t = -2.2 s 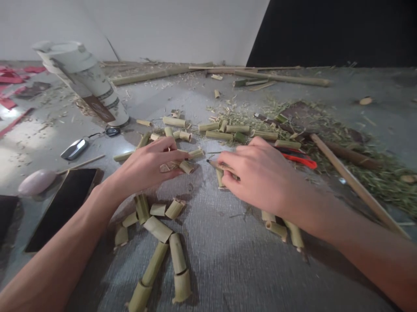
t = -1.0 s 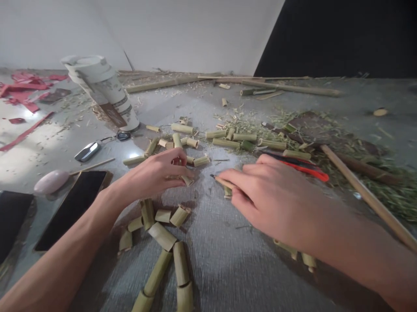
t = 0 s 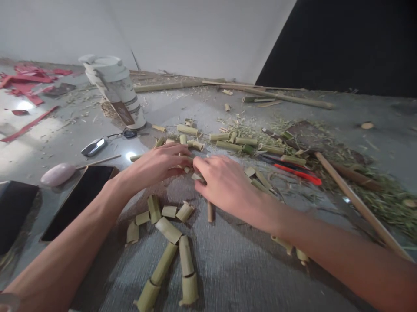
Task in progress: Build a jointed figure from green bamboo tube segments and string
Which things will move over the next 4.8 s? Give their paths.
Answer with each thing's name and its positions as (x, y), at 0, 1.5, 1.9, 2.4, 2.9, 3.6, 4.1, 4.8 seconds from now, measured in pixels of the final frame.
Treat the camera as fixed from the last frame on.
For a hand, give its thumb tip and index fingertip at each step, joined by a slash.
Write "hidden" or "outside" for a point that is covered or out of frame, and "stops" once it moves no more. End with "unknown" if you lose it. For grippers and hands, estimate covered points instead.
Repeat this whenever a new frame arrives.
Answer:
short bamboo tube segment: hidden hidden hidden hidden (215, 157) (201, 162) (197, 164) (197, 166)
left hand: (187, 170)/(194, 169) (199, 172)/(200, 177) (200, 168)/(200, 174) (197, 163)/(196, 170) stops
right hand: (200, 177)/(196, 172) (204, 169)/(202, 178) (201, 168)/(206, 170) (212, 180)/(208, 179) (214, 154)/(216, 156) (202, 165)/(203, 158) (206, 161)/(203, 164) (209, 163)/(205, 169)

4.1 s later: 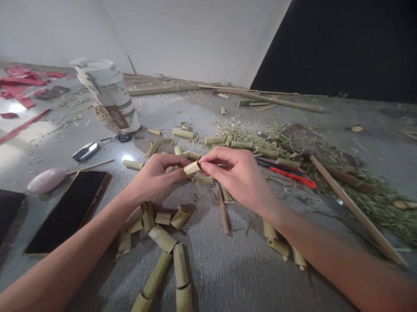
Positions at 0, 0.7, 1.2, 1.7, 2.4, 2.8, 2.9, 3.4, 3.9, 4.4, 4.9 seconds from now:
short bamboo tube segment: (192, 168) (192, 170) (194, 173) (200, 170) (201, 174) (198, 176) (198, 176) (196, 177) (195, 175) (196, 176) (200, 174)
left hand: (193, 170)/(195, 176) (191, 169)/(192, 177) (189, 171)/(191, 177) (194, 173)/(196, 180) (186, 181)/(190, 177) (188, 181)/(191, 175) (190, 182)/(192, 172) (194, 180)/(192, 177) stops
right hand: (200, 165)/(197, 168) (203, 168)/(200, 173) (202, 168)/(202, 176) (193, 174)/(197, 176) (196, 176)/(199, 176) (197, 180)/(200, 176) (197, 181)/(201, 176) (195, 181)/(202, 176) (207, 174)/(202, 181) (206, 174)/(204, 181) (199, 176)/(197, 173)

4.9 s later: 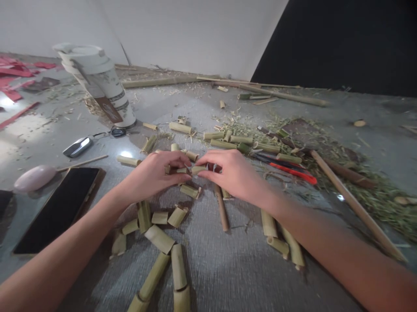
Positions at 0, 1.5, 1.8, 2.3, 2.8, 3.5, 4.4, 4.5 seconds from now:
short bamboo tube segment: (198, 170) (196, 174) (195, 174) (192, 173) (193, 171) (187, 166) hidden hidden
left hand: (193, 176)/(192, 170) (186, 174)/(190, 172) (189, 171)/(192, 175) (192, 170)/(192, 175) (191, 169)/(190, 174) (190, 164)/(189, 170) (191, 168)/(191, 174) (191, 167)/(190, 175)
right hand: (197, 173)/(194, 170) (194, 177)/(192, 174) (194, 177)/(192, 174) (199, 178)/(199, 170) (204, 166)/(208, 178) (206, 170)/(206, 168) (200, 162)/(200, 169) (200, 161)/(201, 168)

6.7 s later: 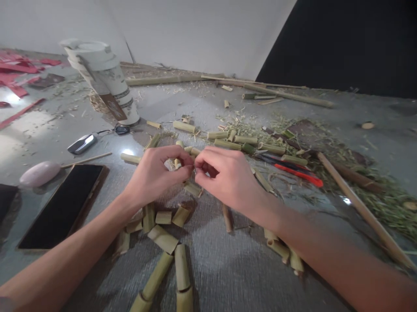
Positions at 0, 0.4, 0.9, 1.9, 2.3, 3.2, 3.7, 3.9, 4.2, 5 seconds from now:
thin beige string: (194, 168) (194, 166) (193, 166) (195, 166) (195, 167) (196, 165) (200, 160) (202, 158) stops
left hand: (186, 168)/(190, 171) (187, 166)/(190, 169) (188, 165)/(191, 169) (187, 165)/(189, 169) (186, 165)/(188, 169) (196, 170)/(198, 161) (197, 165)/(196, 172) (197, 167)/(197, 174) (198, 164)/(197, 174) (196, 165)/(193, 173)
right hand: (201, 169)/(202, 175) (200, 168)/(201, 173) (200, 168)/(201, 172) (204, 168)/(205, 174) (205, 168)/(203, 172) (202, 163)/(207, 171) (195, 162)/(206, 165) (191, 164)/(207, 177) (218, 135)/(234, 153) (250, 115)/(240, 106)

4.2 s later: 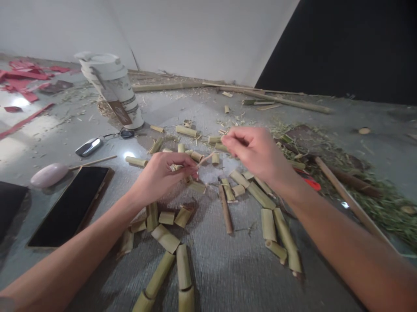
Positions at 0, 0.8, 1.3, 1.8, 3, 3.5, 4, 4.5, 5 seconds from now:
thin beige string: (205, 159) (204, 158) (202, 164) (203, 162) (196, 166) (197, 166) (197, 162) (193, 160) (190, 160)
left hand: (200, 167)/(198, 176) (198, 168)/(195, 176) (198, 170)/(197, 177) (198, 170)/(205, 176) (200, 169)/(193, 165) (197, 166)/(194, 170) (198, 164)/(195, 161) stops
right hand: (219, 139)/(234, 157) (248, 121)/(240, 113) (209, 157)/(211, 167) (208, 157)/(209, 169) (203, 167)/(204, 177) (204, 166)/(204, 176) (204, 168)/(206, 178) (203, 169)/(198, 176) (198, 168)/(196, 164)

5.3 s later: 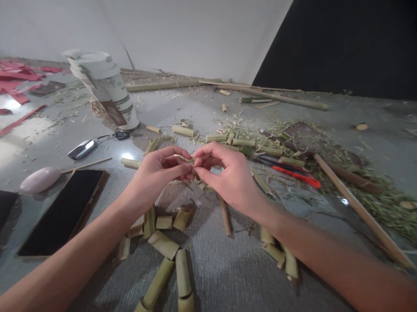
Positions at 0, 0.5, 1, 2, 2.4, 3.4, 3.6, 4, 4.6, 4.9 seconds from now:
thin beige string: (188, 160) (193, 166) (195, 164) (196, 171) stops
left hand: (197, 165)/(192, 161) (197, 166)/(193, 161) (199, 173)/(197, 162) (191, 172)/(196, 174) (190, 173)/(194, 178) (189, 171)/(189, 179) (186, 171)/(188, 177) (190, 170)/(190, 178) (192, 171)/(190, 177) (188, 174)/(193, 176)
right hand: (197, 168)/(193, 162) (198, 174)/(208, 164) (201, 171)/(199, 174) (199, 172)/(198, 175) (196, 172)/(198, 174) (198, 177)/(198, 176) (198, 175)/(199, 173) (199, 175)/(201, 168) stops

